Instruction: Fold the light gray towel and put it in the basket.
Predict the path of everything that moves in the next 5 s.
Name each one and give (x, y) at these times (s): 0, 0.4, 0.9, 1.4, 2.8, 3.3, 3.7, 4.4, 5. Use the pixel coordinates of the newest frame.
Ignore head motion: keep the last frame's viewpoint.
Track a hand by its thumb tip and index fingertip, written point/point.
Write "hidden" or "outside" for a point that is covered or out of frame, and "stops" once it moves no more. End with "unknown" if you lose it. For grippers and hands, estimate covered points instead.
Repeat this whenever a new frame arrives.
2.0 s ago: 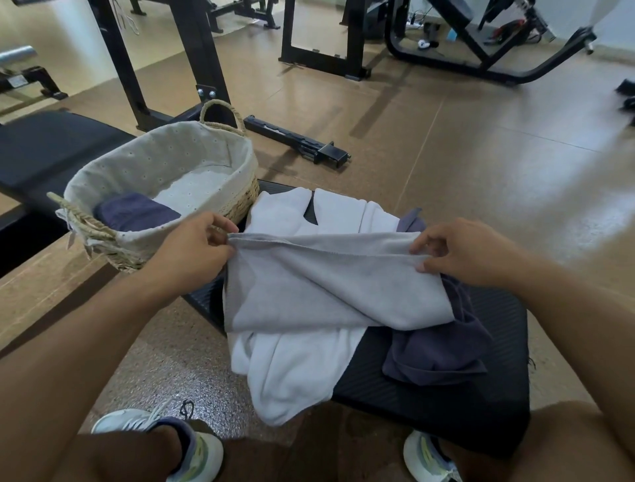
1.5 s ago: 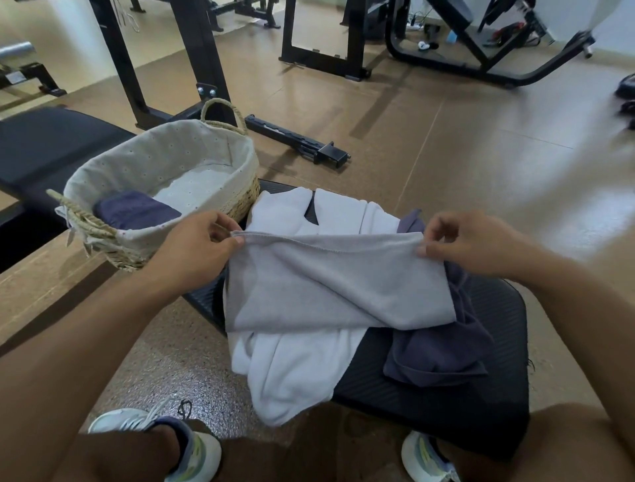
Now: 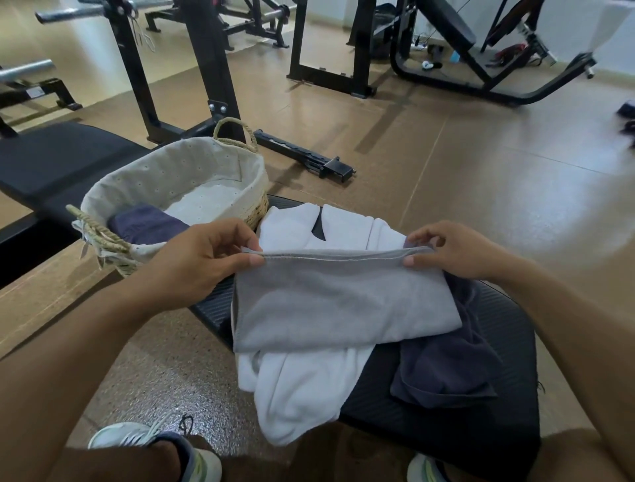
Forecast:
light gray towel: (344, 300) (346, 306) (342, 292) (341, 294) (343, 292) (342, 277) (340, 328) (340, 317) (330, 339)
left hand: (265, 257)/(260, 254) (267, 280)/(261, 275) (242, 245)/(242, 241) (260, 257)/(254, 261) (255, 240)/(251, 252) (236, 228)/(259, 238) (254, 277)/(246, 272) (275, 256)/(260, 264) (325, 304)/(317, 295)
right hand: (403, 262)/(406, 247) (387, 268)/(382, 245) (420, 249)/(424, 245) (416, 266)/(419, 235) (423, 242)/(429, 244) (461, 267)/(438, 239) (413, 292)/(425, 290) (393, 255)/(414, 265) (315, 306)/(336, 296)

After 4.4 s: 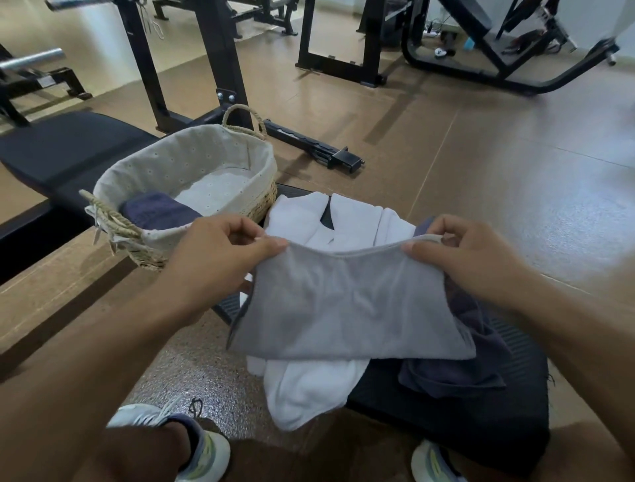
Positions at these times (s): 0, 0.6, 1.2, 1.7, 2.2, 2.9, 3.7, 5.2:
light gray towel: (349, 303) (340, 323) (344, 345) (364, 367) (337, 325) (347, 315) (342, 326) (344, 321)
left hand: (285, 242)/(270, 249) (335, 289)/(327, 280) (313, 296)/(339, 286) (357, 359)/(354, 310) (337, 307)/(307, 289) (363, 338)/(355, 284) (340, 304)/(328, 285) (338, 289)/(325, 286)
right hand: (404, 242)/(425, 253) (326, 289)/(346, 282) (313, 314)/(346, 283) (335, 327)/(325, 285) (363, 325)/(347, 266) (364, 293)/(371, 268) (363, 309)/(376, 291) (370, 298)/(379, 273)

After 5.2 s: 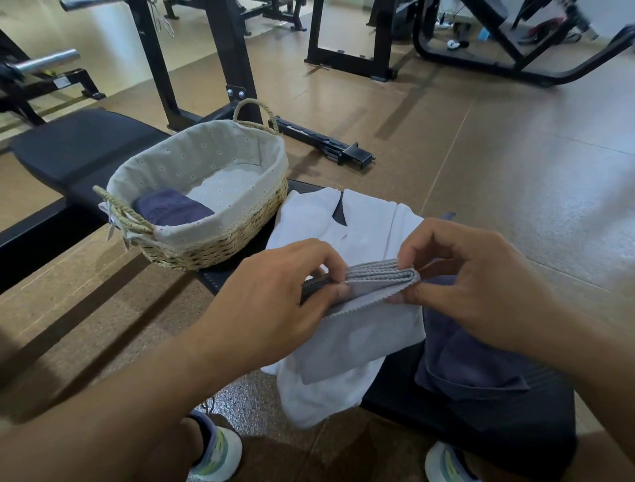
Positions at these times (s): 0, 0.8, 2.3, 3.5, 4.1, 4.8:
light gray towel: (361, 320) (372, 325) (390, 315) (368, 287) (370, 302) (356, 287)
left hand: (355, 286)/(341, 284) (373, 317)/(338, 281) (360, 302)/(337, 277) (341, 260)/(325, 250) (349, 303)/(331, 269) (353, 260)/(343, 257)
right hand: (389, 296)/(399, 270) (375, 301)/(375, 274) (423, 286)/(420, 257) (393, 282)/(389, 256) (379, 320)/(369, 270) (362, 268)/(344, 230)

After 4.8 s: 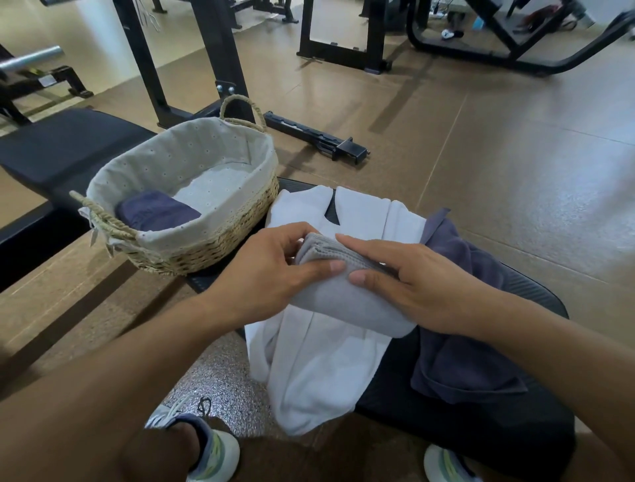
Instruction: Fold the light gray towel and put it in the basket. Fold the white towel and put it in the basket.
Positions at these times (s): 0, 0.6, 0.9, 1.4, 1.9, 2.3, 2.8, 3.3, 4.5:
light gray towel: (347, 291) (298, 273) (218, 201) (157, 163) (174, 188) (158, 184) (159, 189) (156, 186) (185, 184)
left hand: (343, 264)/(333, 260) (298, 218)/(288, 200) (187, 170)/(166, 140) (200, 238)/(180, 246) (185, 233)/(188, 225) (186, 229)/(189, 221) (188, 231)/(188, 222) (188, 236)/(184, 221) (322, 304)/(302, 250)
right hand: (353, 271)/(334, 232) (323, 253)/(308, 221) (261, 183)/(248, 152) (187, 140)/(170, 149) (209, 184)/(211, 183) (182, 172)/(182, 168) (201, 204)/(178, 181) (201, 205)/(193, 188) (361, 302)/(351, 261)

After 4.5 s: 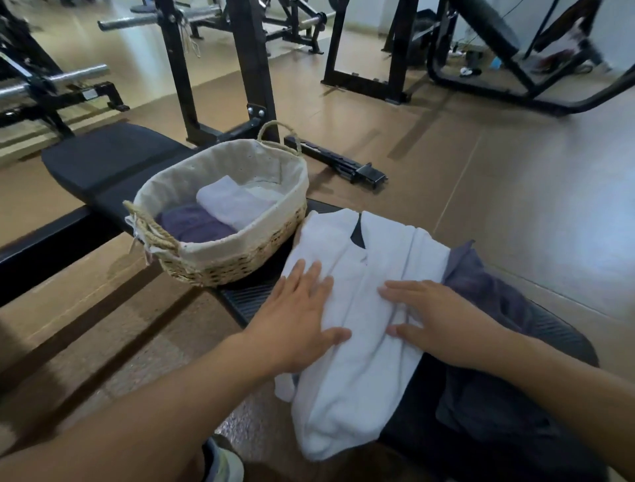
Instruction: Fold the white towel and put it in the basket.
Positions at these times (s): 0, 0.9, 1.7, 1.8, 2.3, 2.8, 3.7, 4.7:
white towel: (365, 323) (371, 322) (345, 305) (355, 306) (351, 311) (346, 294) (356, 290) (356, 308)
left hand: (349, 326)/(329, 270) (371, 315)/(364, 314) (317, 260)/(309, 252) (351, 266)/(346, 247) (352, 253)/(342, 255) (327, 232)/(301, 241) (314, 221)/(330, 239) (349, 256)/(337, 245)
right hand: (387, 327)/(377, 285) (381, 307)/(373, 268) (376, 319)/(401, 313) (399, 283)/(416, 281) (387, 291)/(398, 279) (419, 241)/(427, 238) (431, 224)/(446, 275) (403, 257)/(414, 252)

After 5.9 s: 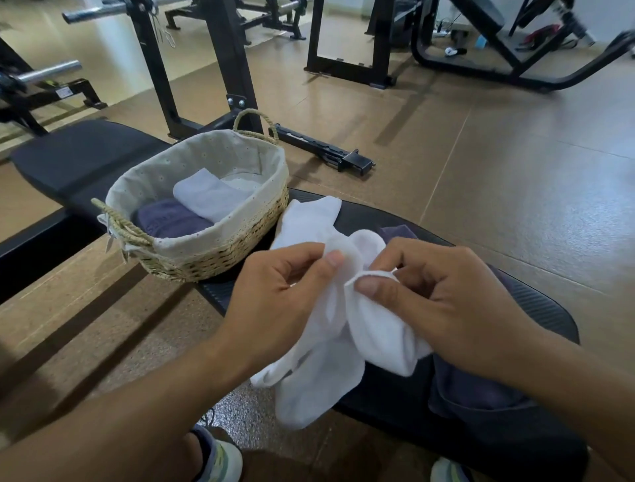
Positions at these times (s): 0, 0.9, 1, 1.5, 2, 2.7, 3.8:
white towel: (342, 316) (356, 318) (358, 320) (353, 321) (352, 320) (355, 322) (347, 313)
left hand: (339, 256)/(350, 271) (365, 270)/(385, 283) (369, 282)/(376, 268) (335, 254)/(314, 311) (338, 261)/(359, 263) (357, 278)/(351, 288) (309, 288)/(285, 291)
right hand: (362, 286)/(370, 297) (365, 262)/(371, 286) (361, 264)/(363, 287) (361, 268)/(357, 279) (356, 269)/(359, 267) (352, 271)/(355, 274) (410, 261)/(397, 260)

